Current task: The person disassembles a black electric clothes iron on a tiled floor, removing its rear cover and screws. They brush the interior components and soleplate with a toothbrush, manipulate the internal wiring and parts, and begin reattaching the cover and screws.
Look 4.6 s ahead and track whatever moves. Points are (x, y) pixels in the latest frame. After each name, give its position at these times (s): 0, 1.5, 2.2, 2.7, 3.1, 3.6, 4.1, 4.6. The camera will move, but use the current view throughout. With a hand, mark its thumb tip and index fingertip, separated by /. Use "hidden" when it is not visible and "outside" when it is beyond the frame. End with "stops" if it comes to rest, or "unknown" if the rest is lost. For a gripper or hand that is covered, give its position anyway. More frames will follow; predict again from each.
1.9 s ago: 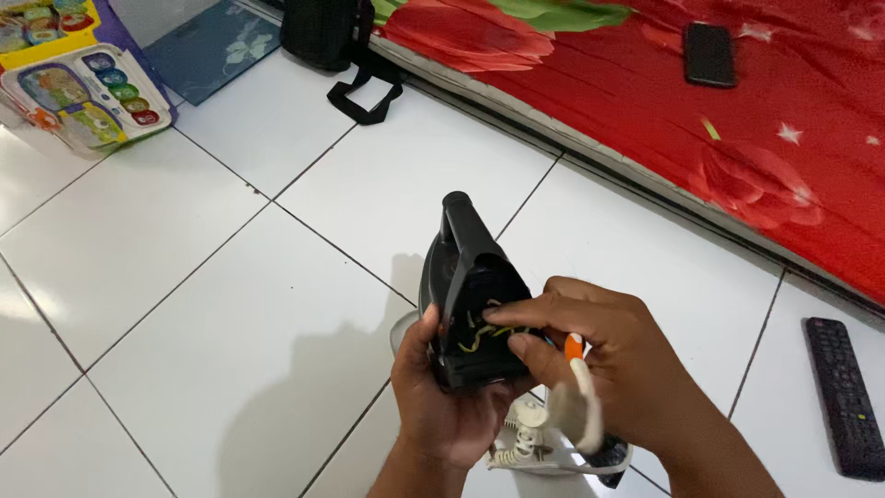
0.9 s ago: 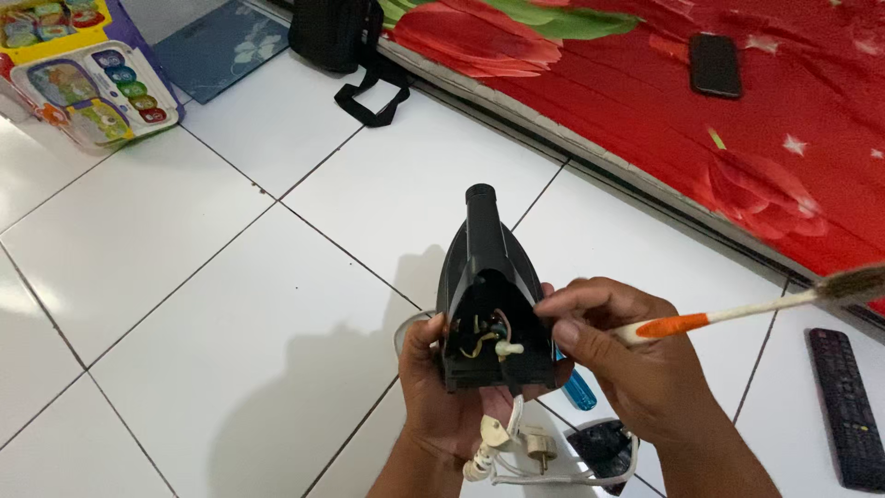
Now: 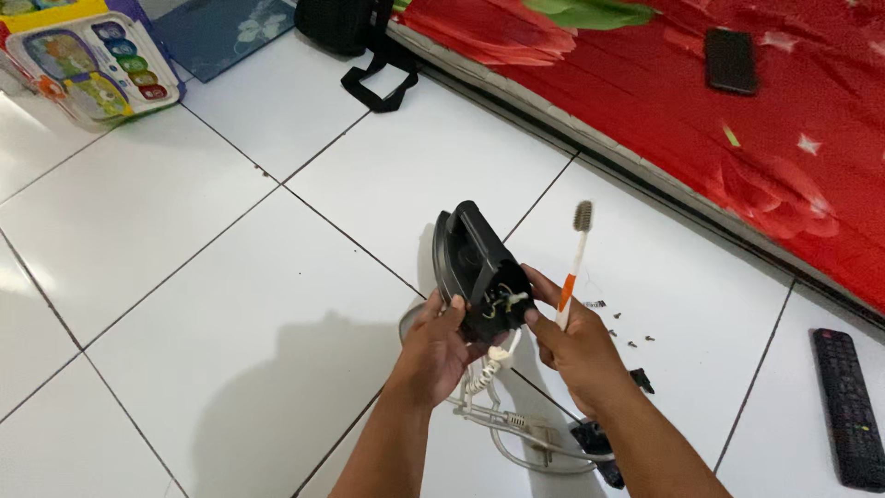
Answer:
black electric clothes iron: (478, 273) (462, 272) (456, 278) (456, 278) (456, 278) (457, 273) stops
white and orange toothbrush: (574, 267) (552, 308) (520, 337) (507, 359) stops
white power cord with plug: (484, 387) (472, 379) (454, 363) (452, 366) (451, 369) (451, 374) stops
left hand: (456, 295)/(465, 276) (426, 289)/(431, 289) (430, 316)/(433, 303) (439, 315)/(437, 302) (446, 314)/(449, 297) (457, 305)/(467, 292) (451, 297)/(461, 286) (454, 286)/(468, 275)
right hand: (521, 314)/(517, 275) (555, 341)/(555, 337) (530, 373)/(532, 355) (513, 358)/(517, 343) (497, 368)/(497, 344) (491, 354)/(493, 330) (490, 353)/(493, 331) (483, 361)/(483, 337)

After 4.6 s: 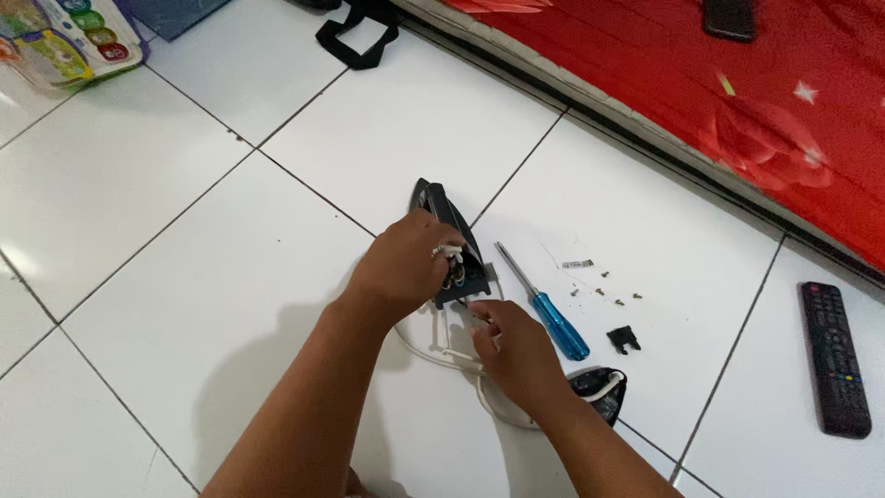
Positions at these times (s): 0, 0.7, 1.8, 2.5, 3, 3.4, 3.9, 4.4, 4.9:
black electric clothes iron: (449, 241) (445, 230) (428, 230) stops
small black plastic cord clamp: (624, 339) (624, 339) (624, 339) (601, 349) (599, 336) (596, 336) (563, 296) (496, 297) (477, 228)
white power cord with plug: (445, 350) (456, 370) (456, 370) (456, 370) (455, 374) (453, 383) (473, 377) stops
small brass screw: (637, 296) hidden (625, 304) hidden hidden hidden hidden (519, 300) hidden
left hand: (443, 257)/(457, 246) (441, 262)/(457, 227) (436, 312)/(430, 234) (436, 298)/(403, 240) (428, 305)/(424, 265) (449, 331)/(451, 295) (461, 305)/(455, 276) (486, 293)/(497, 282) (473, 266)/(468, 234)
right hand: (474, 333)/(474, 308) (587, 290)/(579, 282) (633, 306)/(632, 304) (596, 346)/(597, 343) (592, 338)/(597, 336) (584, 339)/(591, 336) (563, 284)/(564, 282) (530, 301)/(528, 287) (550, 243)/(530, 230)

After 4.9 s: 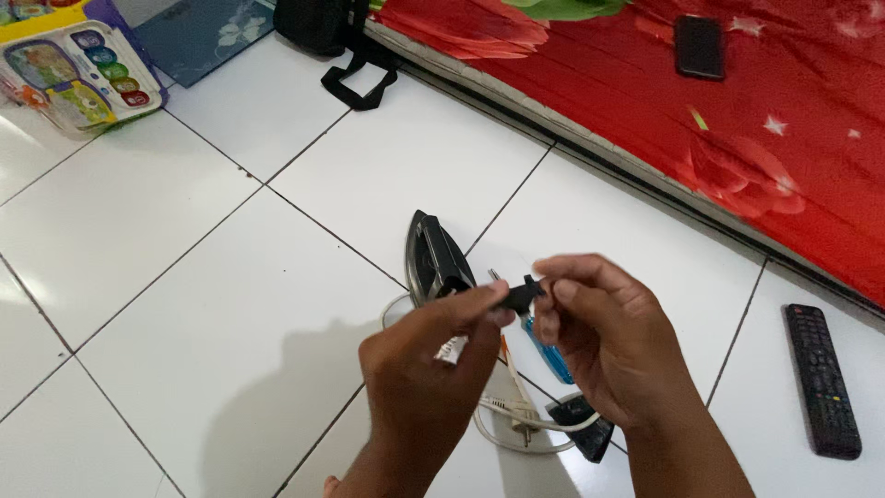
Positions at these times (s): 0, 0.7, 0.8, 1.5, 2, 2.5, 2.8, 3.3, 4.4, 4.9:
black electric clothes iron: (437, 260) (437, 260) (437, 260) (437, 260) (437, 260) (437, 260) (437, 260) (437, 260) (450, 261) (458, 267)
small black plastic cord clamp: (520, 295) (539, 294) (520, 278) (495, 269) (496, 291) (506, 290) (503, 293) (500, 302) (500, 308) (498, 314)
white power cord with plug: (498, 407) (498, 407) (498, 407) (498, 407) (498, 407) (498, 407) (498, 407) (498, 407) (454, 375) (450, 371)
left hand: (501, 310)/(497, 283) (515, 308)/(513, 281) (503, 296)/(495, 271) (487, 291)/(498, 290) (509, 308)/(518, 318) (488, 303)/(493, 285) (477, 298)/(501, 287) (470, 317)/(488, 310) (457, 288)/(454, 274) (461, 288)/(459, 264)
right hand: (565, 285)/(546, 274) (568, 278)/(540, 261) (567, 274)/(542, 256) (525, 276)/(509, 274) (517, 294)/(499, 296) (519, 293)/(515, 306) (527, 289)/(511, 299) (513, 307)/(510, 304) (509, 319)/(503, 310) (508, 320)/(502, 314)

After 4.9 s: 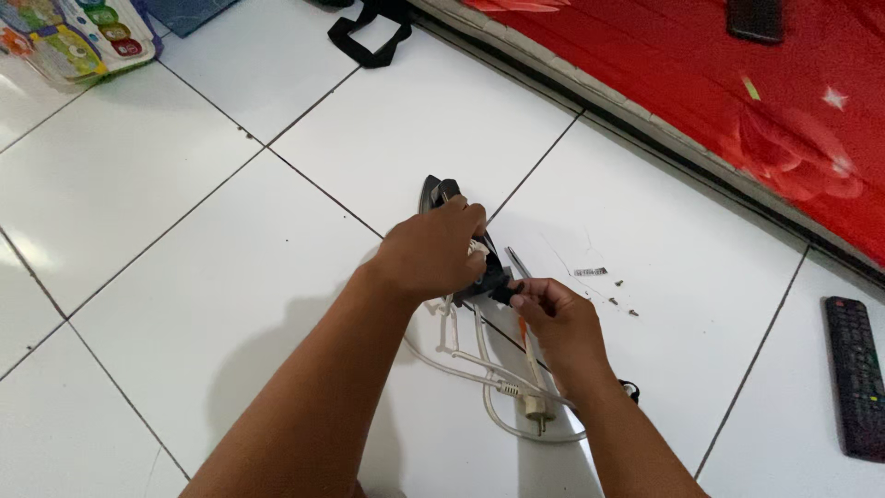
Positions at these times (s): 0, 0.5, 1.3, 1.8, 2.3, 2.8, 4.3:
black electric clothes iron: (463, 242) (466, 262) (519, 346) (519, 359) (507, 370) (520, 358) (506, 352)
small black plastic cord clamp: (505, 292) (508, 287) (525, 306) (531, 312) (559, 290) (553, 298) (531, 306)
white power cord with plug: (454, 351) (459, 358) (459, 348) (449, 358) (430, 363) (441, 368) (427, 285)
left hand: (468, 263)/(466, 238) (479, 266)/(489, 246) (507, 278)/(519, 271) (505, 280)/(505, 254) (480, 297)/(486, 250) (496, 272)/(485, 248) (504, 318)/(509, 327)
right hand: (515, 299)/(509, 293) (522, 295)/(514, 287) (540, 295)/(539, 290) (549, 306)/(544, 284) (577, 287)/(558, 276) (574, 299)/(552, 283) (554, 300)/(533, 287)

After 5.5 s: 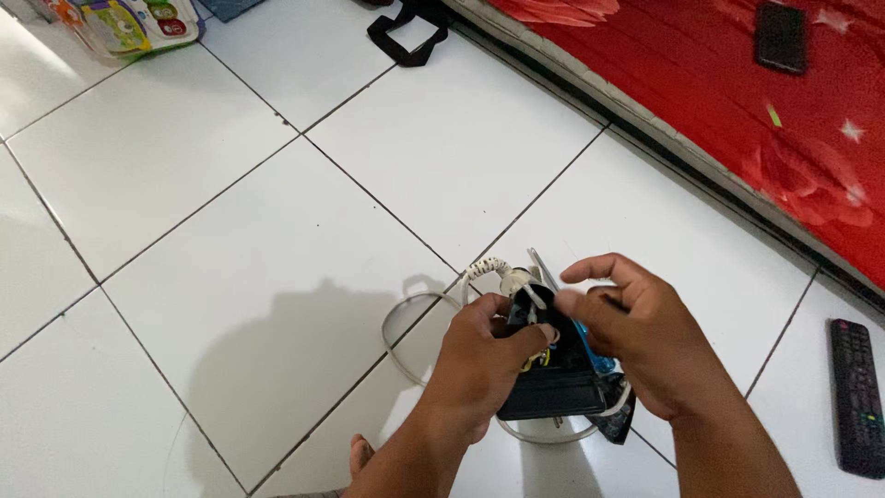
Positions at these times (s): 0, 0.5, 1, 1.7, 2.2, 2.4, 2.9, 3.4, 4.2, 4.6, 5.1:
black electric clothes iron: (550, 357) (556, 364) (554, 360) (570, 341) (573, 343) (573, 342) (571, 343) (565, 353) (550, 355) (545, 360) (550, 363)
white power cord with plug: (473, 274) (489, 272) (486, 272) (509, 251) (505, 244) (505, 241) (540, 224) (520, 232) (506, 235) (499, 239) (494, 244)
left hand: (550, 333)/(534, 323) (540, 329)/(549, 330) (535, 328)/(525, 321) (549, 332)/(561, 309) (550, 335)/(544, 336) (554, 322)/(552, 308) (557, 320)/(549, 318) (538, 338)/(534, 329) (515, 331)/(561, 268) (501, 335)/(563, 255) (517, 337)/(572, 265)
right hand: (564, 291)/(565, 283) (556, 303)/(563, 306) (553, 301)/(557, 334) (579, 282)/(574, 317) (573, 277)/(578, 325) (578, 275)/(576, 324) (583, 275)/(577, 326) (565, 282)/(568, 335) (560, 286)/(557, 330) (551, 288)/(549, 331) (553, 293)/(549, 328)

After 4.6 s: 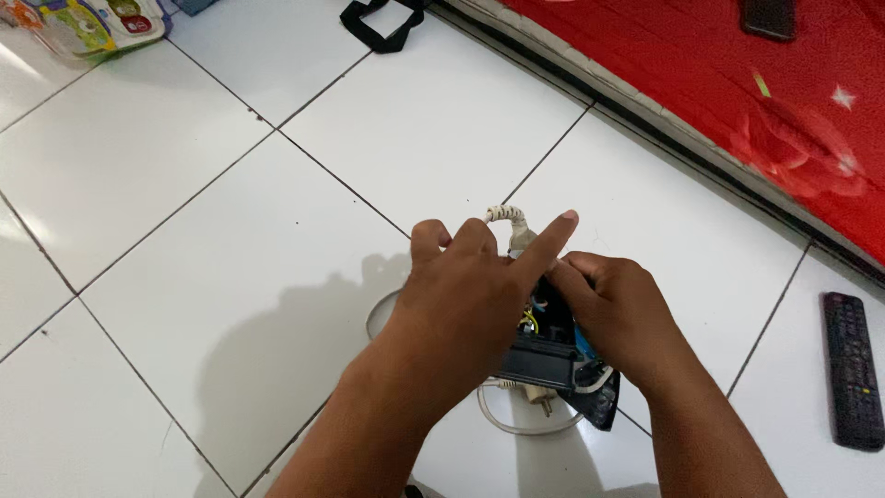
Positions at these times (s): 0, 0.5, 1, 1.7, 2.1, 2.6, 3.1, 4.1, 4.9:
white power cord with plug: (495, 214) (490, 220) (486, 225) (480, 220) (490, 221) (477, 232) (455, 244) (468, 233) (460, 232)
left hand: (501, 307)/(557, 225) (516, 307)/(566, 233) (510, 299)/(542, 251) (488, 324)/(553, 236) (496, 316)/(536, 258) (532, 283)/(507, 260) (527, 297)/(523, 256) (536, 293)/(542, 267) (527, 288)/(533, 247)
right hand: (548, 261)/(547, 302) (550, 266)/(548, 300) (540, 266)/(539, 302) (543, 262)/(541, 295) (551, 261)/(551, 298) (541, 265)/(542, 295) (566, 249)/(540, 286) (563, 271)/(559, 253) (563, 284)/(556, 269)

